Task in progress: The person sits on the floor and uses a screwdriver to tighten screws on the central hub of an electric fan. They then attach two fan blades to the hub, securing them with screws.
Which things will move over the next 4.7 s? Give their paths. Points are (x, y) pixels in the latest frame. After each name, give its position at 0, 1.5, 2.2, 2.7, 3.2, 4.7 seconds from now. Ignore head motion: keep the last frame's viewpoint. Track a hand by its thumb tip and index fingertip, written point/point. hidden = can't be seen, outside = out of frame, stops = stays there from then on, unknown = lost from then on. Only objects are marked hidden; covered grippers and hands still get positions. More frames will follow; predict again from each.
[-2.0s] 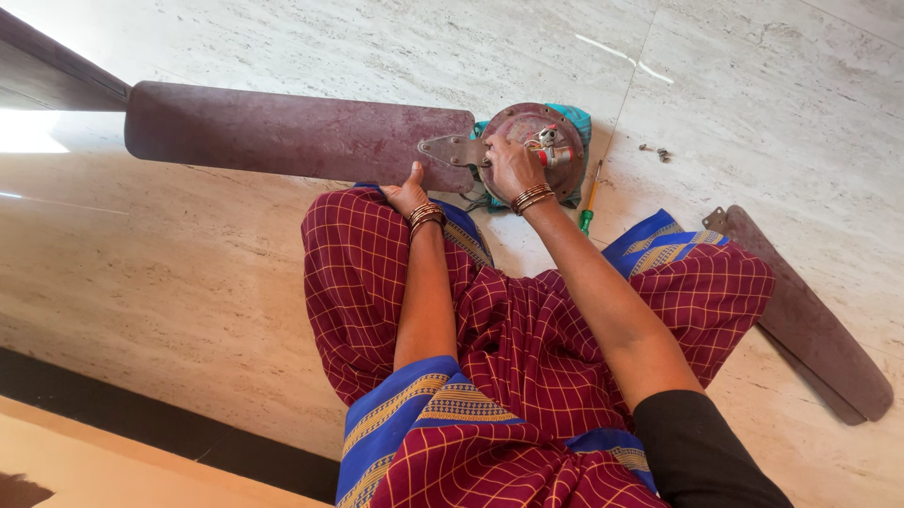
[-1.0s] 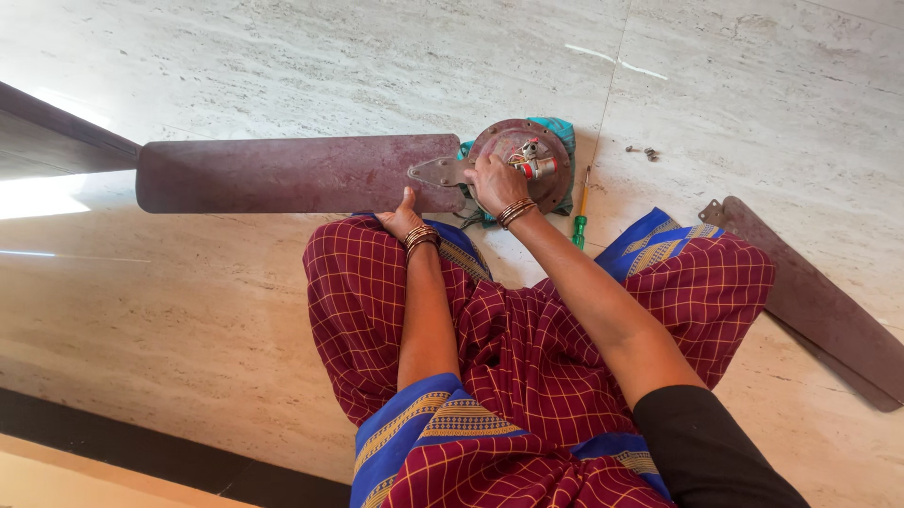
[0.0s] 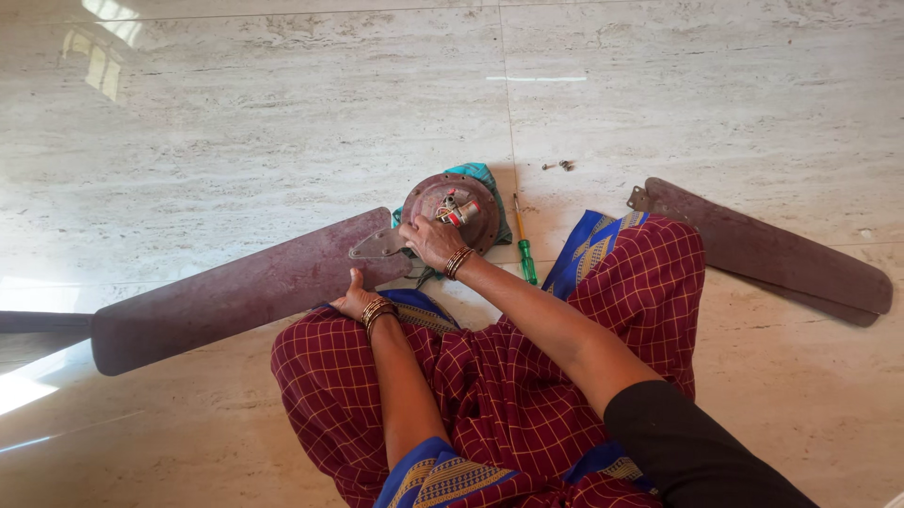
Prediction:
right hand: (406, 247)/(411, 235) (402, 243)/(411, 233) (400, 240)/(411, 231) (400, 237)/(413, 229) (401, 236)/(414, 231) (529, 258)/(529, 250)

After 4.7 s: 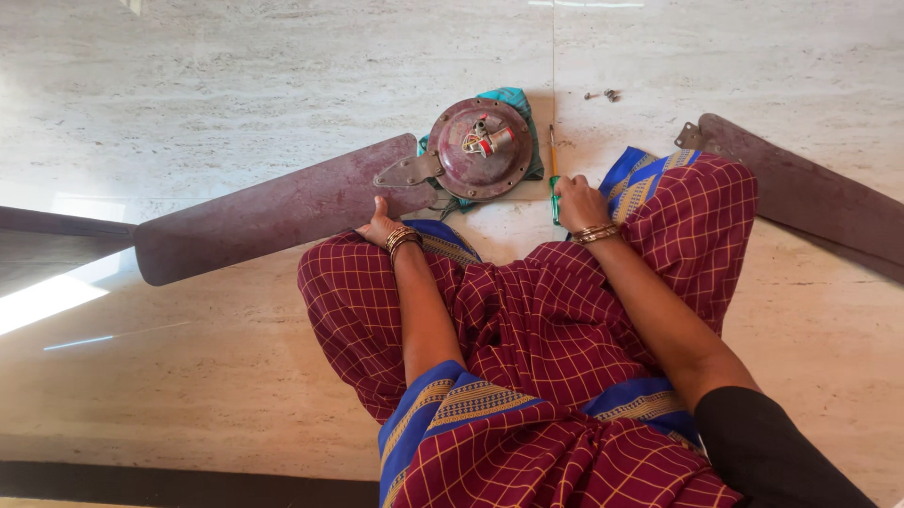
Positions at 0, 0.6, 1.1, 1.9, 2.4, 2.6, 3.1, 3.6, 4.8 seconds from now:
green-handled screwdriver: (555, 181) (582, 143) (455, 142) (437, 134) (427, 132) (425, 132) (406, 128) (395, 154) (422, 133)
right hand: (558, 199)/(559, 190) (608, 148)/(609, 142) (466, 143)/(471, 117) (440, 138)/(439, 112) (435, 141)/(427, 115) (427, 138)/(418, 112) (394, 130)/(412, 105) (406, 165)/(386, 144) (429, 137)/(425, 110)

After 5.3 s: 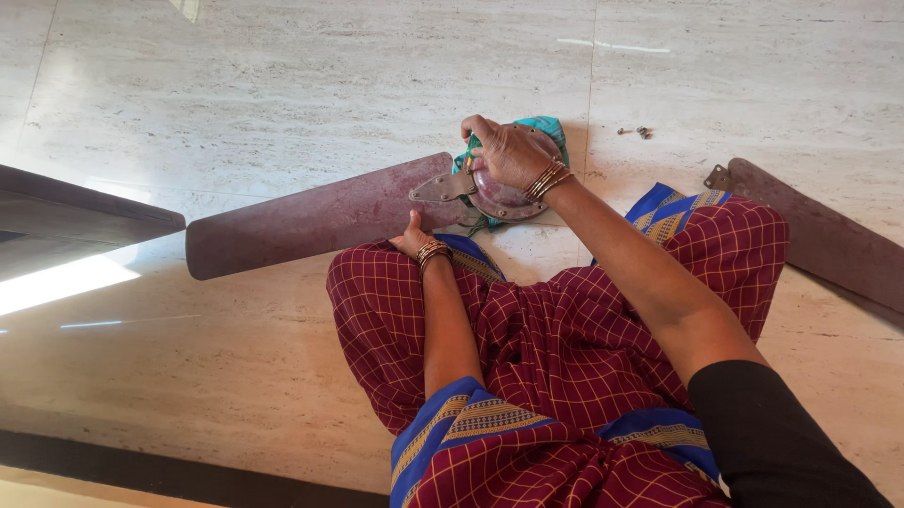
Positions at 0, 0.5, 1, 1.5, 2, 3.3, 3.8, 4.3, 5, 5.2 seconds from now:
right hand: (472, 161)/(471, 133) (464, 152)/(461, 131) (456, 145)/(457, 120) (465, 136)/(470, 113) (475, 150)/(474, 124) (477, 157)/(483, 126) (481, 153)/(486, 126) (481, 156)/(482, 130) (470, 145)/(472, 118) (464, 144)/(471, 121)

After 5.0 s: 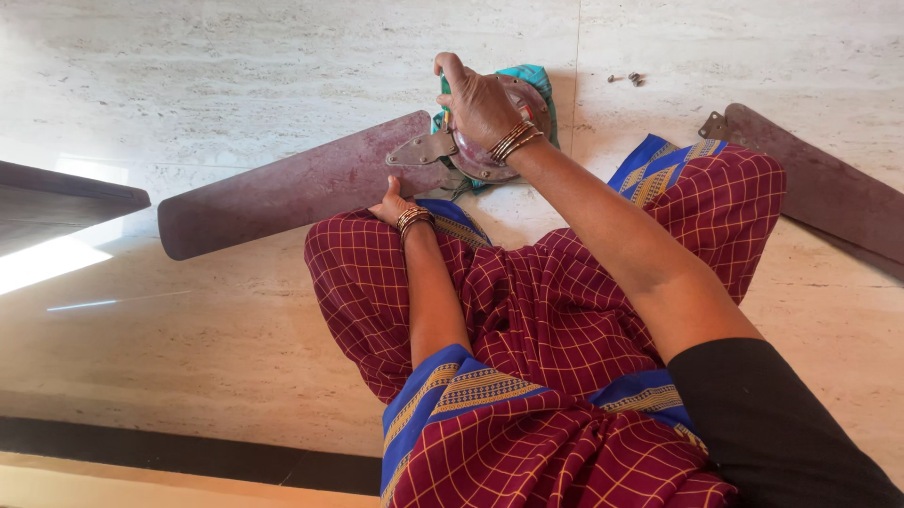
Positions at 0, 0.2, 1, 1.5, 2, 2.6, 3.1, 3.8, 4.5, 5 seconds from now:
green-handled screwdriver: (446, 93) (440, 100) (464, 126) (466, 127) (459, 122) (442, 124) (454, 137) (453, 130) (448, 135) (445, 117)
right hand: (443, 101)/(442, 70) (436, 100)/(440, 73) (461, 129)/(459, 103) (462, 134)/(462, 105) (443, 129)/(461, 94) (434, 135)/(445, 107) (457, 137)/(447, 115) (448, 134)/(455, 106) (444, 131)/(444, 111) (432, 117)/(452, 98)

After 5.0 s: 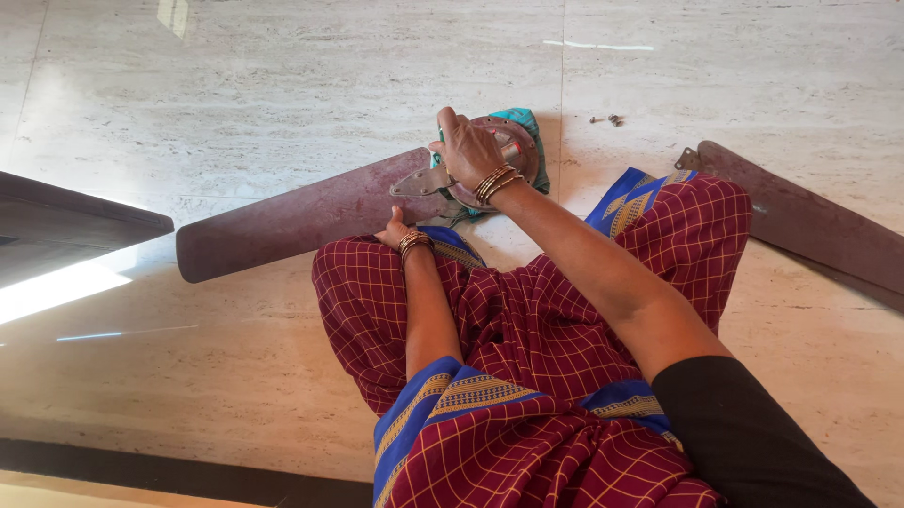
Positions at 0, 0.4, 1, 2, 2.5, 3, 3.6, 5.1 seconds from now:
green-handled screwdriver: (441, 144) (442, 153) (444, 163) (433, 146) hidden hidden (423, 155) (556, 223)
left hand: (395, 205)/(379, 215) (398, 205)/(381, 213) (395, 211)/(380, 220) (395, 209)/(379, 218) (395, 210)/(382, 220) (393, 213)/(377, 231) (393, 213)/(379, 226) (421, 217)/(409, 191)
right hand: (429, 144)/(447, 127) (438, 162)/(443, 135) (443, 162)/(440, 146) (424, 152)/(436, 130) (440, 175)/(421, 160) (426, 159)/(432, 137) (419, 164)/(421, 140) (565, 204)/(580, 189)

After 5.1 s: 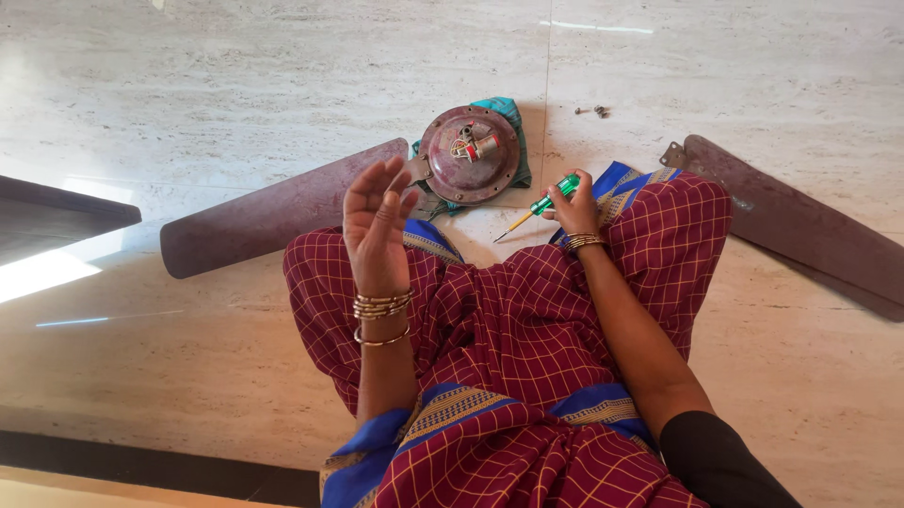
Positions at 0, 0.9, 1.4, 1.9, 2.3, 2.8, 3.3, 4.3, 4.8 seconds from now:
green-handled screwdriver: (541, 206) (524, 205) (523, 207) (555, 190) (545, 206) stops
maroon fan blade with metal bracket: (801, 220) (801, 220) (801, 220) (801, 220) (801, 220) (801, 220) (801, 220) (783, 213) (804, 216)
right hand: (551, 187)/(567, 171) (543, 183)/(557, 167) (540, 187)/(555, 171) (566, 169)/(582, 155) (547, 181)/(561, 170) (544, 184)/(556, 161) (720, 210)/(716, 213) (685, 236)/(671, 247) (695, 218)/(672, 229)

